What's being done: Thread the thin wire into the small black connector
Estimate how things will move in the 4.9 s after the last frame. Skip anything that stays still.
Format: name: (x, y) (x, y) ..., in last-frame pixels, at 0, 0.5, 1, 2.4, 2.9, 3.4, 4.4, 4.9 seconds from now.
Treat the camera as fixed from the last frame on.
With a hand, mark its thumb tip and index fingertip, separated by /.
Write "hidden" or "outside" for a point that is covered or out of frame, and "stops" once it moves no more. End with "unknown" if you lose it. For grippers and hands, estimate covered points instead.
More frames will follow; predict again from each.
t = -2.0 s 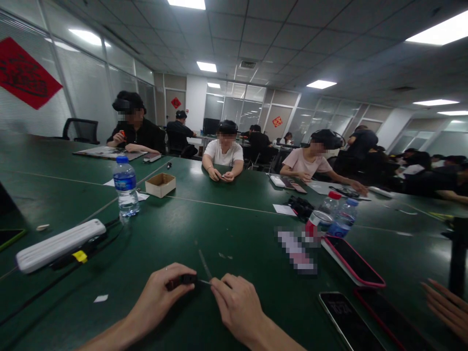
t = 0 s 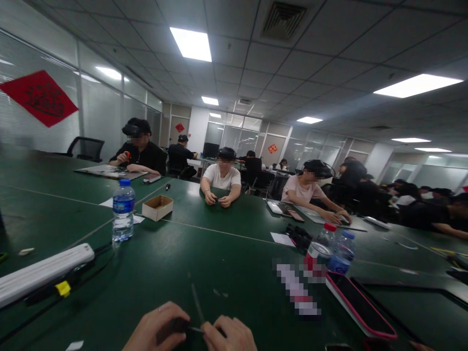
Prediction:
left hand: (182, 333)/(189, 325) (181, 335)/(189, 328) (181, 335)/(188, 329) (185, 328)/(187, 321) (183, 331)/(188, 324) (184, 330)/(193, 324) (181, 328)/(191, 314) (183, 330)/(191, 318)

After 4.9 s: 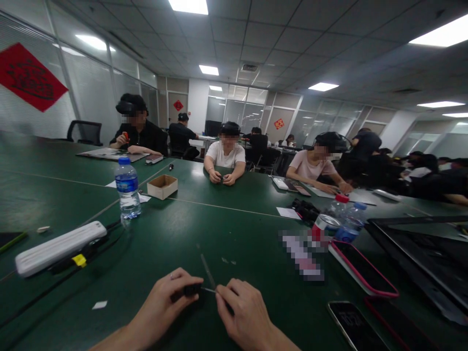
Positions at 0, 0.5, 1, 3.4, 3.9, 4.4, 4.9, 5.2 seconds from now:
small black connector: (191, 290) (191, 293) (190, 294) (192, 286) (191, 288) (191, 289) (191, 294) (192, 299)
thin metal wire tool with dark grip: (212, 291) (212, 292) (212, 295) hidden (212, 288) (211, 291) (212, 298) outside
left hand: (197, 293)/(204, 283) (196, 295)/(206, 287) (197, 297)/(202, 292) (198, 291)/(204, 281) (196, 290)/(204, 282) (196, 292)/(203, 284) (195, 296)/(204, 289) (197, 303)/(205, 295)

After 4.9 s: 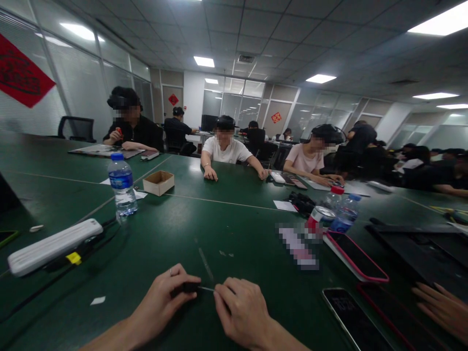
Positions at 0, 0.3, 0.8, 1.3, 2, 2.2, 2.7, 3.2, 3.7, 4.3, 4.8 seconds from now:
small black connector: (189, 287) (190, 292) (187, 281) (187, 286) (187, 291) (187, 292) (185, 280) (184, 277) (186, 271) (189, 270) (190, 270)
thin metal wire tool with dark grip: (211, 290) (187, 349) (209, 284) (208, 284) (208, 289) (209, 291) (209, 284) (209, 284) (206, 277) (203, 275) (205, 272)
left hand: (194, 289)/(202, 282) (196, 295)/(204, 287) (193, 287)/(200, 274) (193, 288)/(202, 275) (191, 293)/(200, 280) (193, 295)/(202, 282) (192, 286)/(195, 281) (188, 281)/(196, 272) (189, 274)/(190, 253) (188, 272)/(196, 258) (189, 273)/(197, 258)
right hand: (220, 292)/(220, 295) (202, 329)/(206, 330) (218, 287)/(214, 287) (218, 288)/(214, 287) (217, 293)/(213, 289) (218, 295)/(213, 294) (223, 287)/(214, 286) (223, 288)/(213, 286) (216, 291)/(206, 273) (216, 288)/(206, 269) (216, 287)/(207, 268)

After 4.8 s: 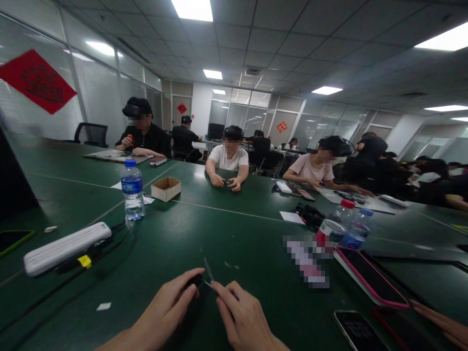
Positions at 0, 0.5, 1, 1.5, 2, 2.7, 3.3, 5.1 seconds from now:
small black connector: (195, 281) (194, 289) (194, 293) (194, 295) (194, 301) (193, 295) (191, 292) (195, 298)
thin metal wire tool with dark grip: (210, 285) (210, 289) (211, 295) (212, 298) (214, 304) (212, 299) (211, 295) hidden
left hand: (194, 285)/(202, 269) (197, 294)/(205, 275) (196, 296)/(208, 282) (195, 298)/(206, 285) (193, 305)/(206, 290) (198, 298)/(207, 286) (197, 297)/(204, 283) (201, 305)/(209, 297)
right hand: (221, 301)/(212, 280) (221, 303)/(212, 282) (221, 305)/(214, 292) (222, 308)/(214, 293) (222, 314)/(214, 301) (221, 310)/(213, 302) (221, 303)/(215, 295) unknown

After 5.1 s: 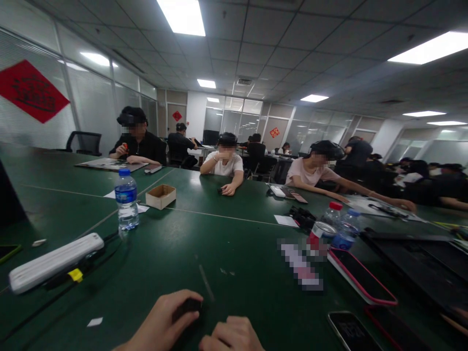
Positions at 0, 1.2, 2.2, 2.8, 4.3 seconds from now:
small black connector: (189, 306) (183, 315) (188, 302) (189, 301) (190, 319)
thin metal wire tool with dark grip: hidden (208, 315) (209, 312) (211, 305) (212, 321)
left hand: (196, 312)/(204, 304) (187, 302)/(201, 288) (193, 309)/(199, 302) (194, 307)/(201, 296) (197, 323)/(204, 315)

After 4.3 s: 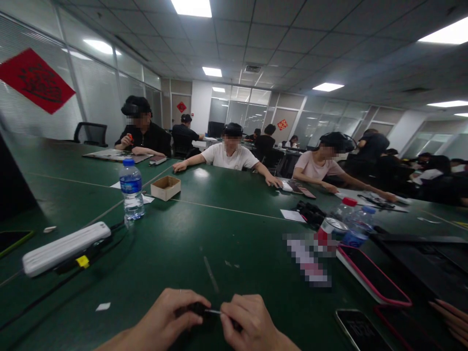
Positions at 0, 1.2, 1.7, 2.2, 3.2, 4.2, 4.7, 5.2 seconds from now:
small black connector: (196, 309) (188, 293) (190, 294) (193, 295) (189, 291) (192, 292) (195, 294) (196, 300)
thin metal wire tool with dark grip: (217, 312) hidden hidden (216, 300) (215, 300) (214, 292) (215, 294) (216, 296)
left hand: (202, 314)/(210, 306) (200, 290)/(202, 285) unknown

